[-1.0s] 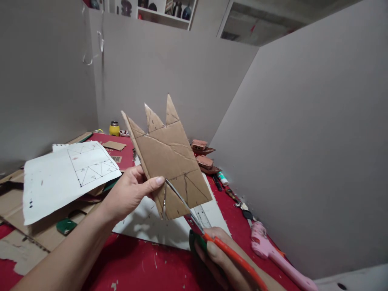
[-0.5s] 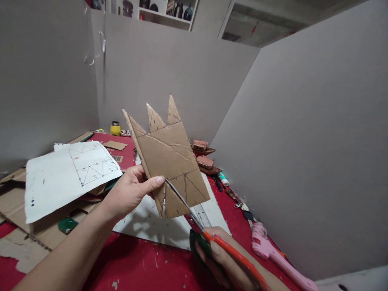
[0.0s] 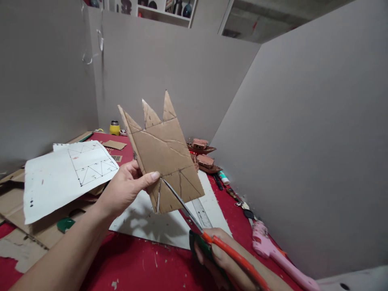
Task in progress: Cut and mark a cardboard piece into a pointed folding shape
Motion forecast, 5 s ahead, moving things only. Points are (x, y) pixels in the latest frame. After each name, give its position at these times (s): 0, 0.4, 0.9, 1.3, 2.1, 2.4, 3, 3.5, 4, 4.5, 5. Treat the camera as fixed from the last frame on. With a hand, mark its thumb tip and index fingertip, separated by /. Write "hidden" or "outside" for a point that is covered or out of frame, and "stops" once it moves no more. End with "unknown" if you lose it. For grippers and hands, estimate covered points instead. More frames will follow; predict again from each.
pointed brown cardboard piece: (163, 157) (167, 159) (170, 158) (166, 157) (168, 163) (167, 162) (141, 141) (136, 140) (137, 146) (143, 149) (149, 150)
scissors with orange and green handles: (205, 234) (206, 236) (209, 239) (203, 236) (204, 234) (205, 236) (204, 226) (195, 237) (194, 228) (197, 228) (199, 228)
left hand: (163, 174)/(161, 171) (164, 178)/(163, 172) (166, 180)/(163, 179) (163, 176)/(161, 173) (165, 177)/(162, 177) (166, 179)/(165, 174) (148, 159)/(145, 156) (153, 165)/(148, 165) (154, 167)/(149, 167) (156, 167)/(151, 168) (163, 176)/(157, 173)
right hand: (213, 244)/(203, 264) (213, 242)/(209, 266) (214, 248)/(223, 280) (206, 247)/(206, 261) (203, 242)/(204, 261) (203, 241)/(210, 265) (206, 238)/(201, 251) (187, 254)/(201, 254) (183, 239)/(197, 243) (189, 237)/(201, 246) (190, 236)/(203, 246)

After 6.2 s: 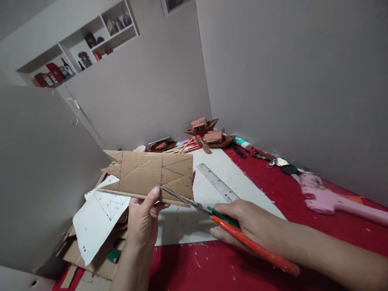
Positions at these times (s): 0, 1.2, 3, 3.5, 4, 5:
pointed brown cardboard piece: (147, 176) (154, 176) (158, 181) (168, 186) (174, 187) (147, 184)
scissors with orange and green handles: (218, 218) (220, 220) hidden (250, 217) (239, 212) (222, 205)
left hand: (160, 187)/(154, 182) (161, 190)/(155, 191) (174, 198)/(165, 190) (180, 195)/(167, 181) (174, 199)/(175, 187) (137, 187)/(134, 178)

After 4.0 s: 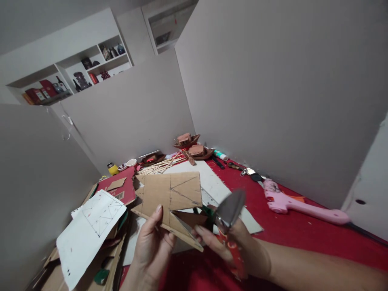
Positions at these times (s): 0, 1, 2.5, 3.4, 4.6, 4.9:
pointed brown cardboard piece: (162, 197) (137, 195) (157, 204) (149, 219) (146, 248) (144, 252)
scissors with orange and green handles: (216, 216) (204, 212) (204, 234) (203, 219) (196, 201) (198, 204)
left hand: (163, 208)/(164, 197) (129, 198)/(126, 190) (137, 196)/(143, 196) (141, 198)/(143, 194) (145, 216)/(148, 213) (148, 224)/(152, 219)

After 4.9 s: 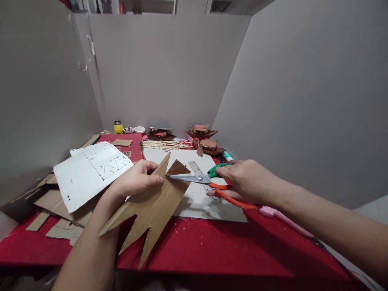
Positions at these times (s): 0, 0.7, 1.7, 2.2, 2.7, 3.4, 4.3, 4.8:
pointed brown cardboard piece: (155, 202) (157, 207) (160, 211) (161, 207) (160, 209) (162, 208) (178, 172) (186, 154)
scissors with orange and green handles: (211, 182) (217, 186) (217, 187) (218, 183) (214, 182) (210, 192) (227, 180) (240, 172)
left hand: (166, 181)/(168, 179) (169, 183)/(169, 182) (171, 186)/(173, 185) (172, 183)/(174, 179) (171, 182)/(172, 179) (169, 183)/(168, 183) (179, 177)/(193, 178) (188, 168)/(186, 167)
right hand: (208, 191)/(225, 185) (214, 192)/(228, 188) (215, 193)/(229, 190) (215, 189)/(225, 183) (214, 187)/(222, 181) (206, 198)/(222, 196) unknown

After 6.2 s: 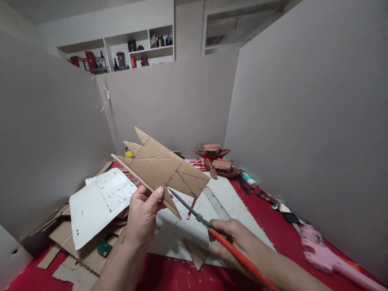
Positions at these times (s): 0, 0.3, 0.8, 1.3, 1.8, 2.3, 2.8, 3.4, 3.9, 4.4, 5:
pointed brown cardboard piece: (159, 170) (165, 171) (162, 170) (144, 163) (187, 179) (167, 178) (138, 169) (144, 169) (150, 170) stops
scissors with orange and green handles: (212, 230) (213, 230) (213, 232) (229, 224) (259, 210) (244, 220) (209, 233) (210, 241) stops
left hand: (165, 186)/(163, 183) (169, 189)/(168, 186) (168, 189)/(166, 187) (152, 179)/(149, 178) (201, 209)/(196, 205) (197, 206)/(192, 203) (169, 192)/(165, 190) (178, 197)/(175, 203) (183, 199)/(182, 207) (181, 198)/(182, 210) (182, 198)/(183, 212)
right hand: (204, 243)/(222, 248) (205, 244)/(224, 248) (203, 241)/(223, 248) (215, 228)/(221, 233) (223, 207)/(215, 205) (219, 215)/(217, 218) (198, 244)/(199, 239) (203, 261)/(203, 254) (208, 257)/(199, 253) (211, 257)/(202, 257) (210, 252)/(205, 264)

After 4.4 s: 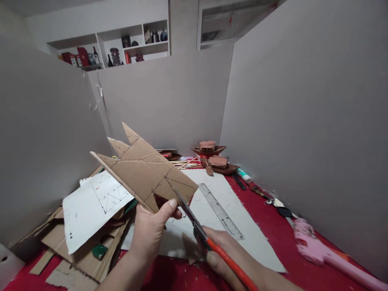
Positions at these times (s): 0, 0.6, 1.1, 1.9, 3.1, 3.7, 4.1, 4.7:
pointed brown cardboard piece: (145, 173) (144, 172) (143, 174) (143, 178) (148, 178) (150, 179) (150, 180) (136, 175)
scissors with orange and green handles: (206, 238) (207, 239) (206, 241) (207, 239) (209, 238) (208, 237) (209, 239) (212, 231)
left hand: (176, 198)/(176, 210) (176, 197)/(177, 212) (172, 196)/(172, 200) (166, 192)/(164, 192) (172, 195)/(171, 199) (168, 191)/(156, 179) (166, 189)/(159, 186) (149, 181)/(146, 180)
right hand: (205, 257)/(197, 256) (204, 253)/(200, 263) (201, 251)/(210, 266) (203, 253)/(202, 262) (203, 253)/(211, 266) (199, 252)/(211, 260) (199, 253)/(209, 262) (202, 249)/(219, 244)

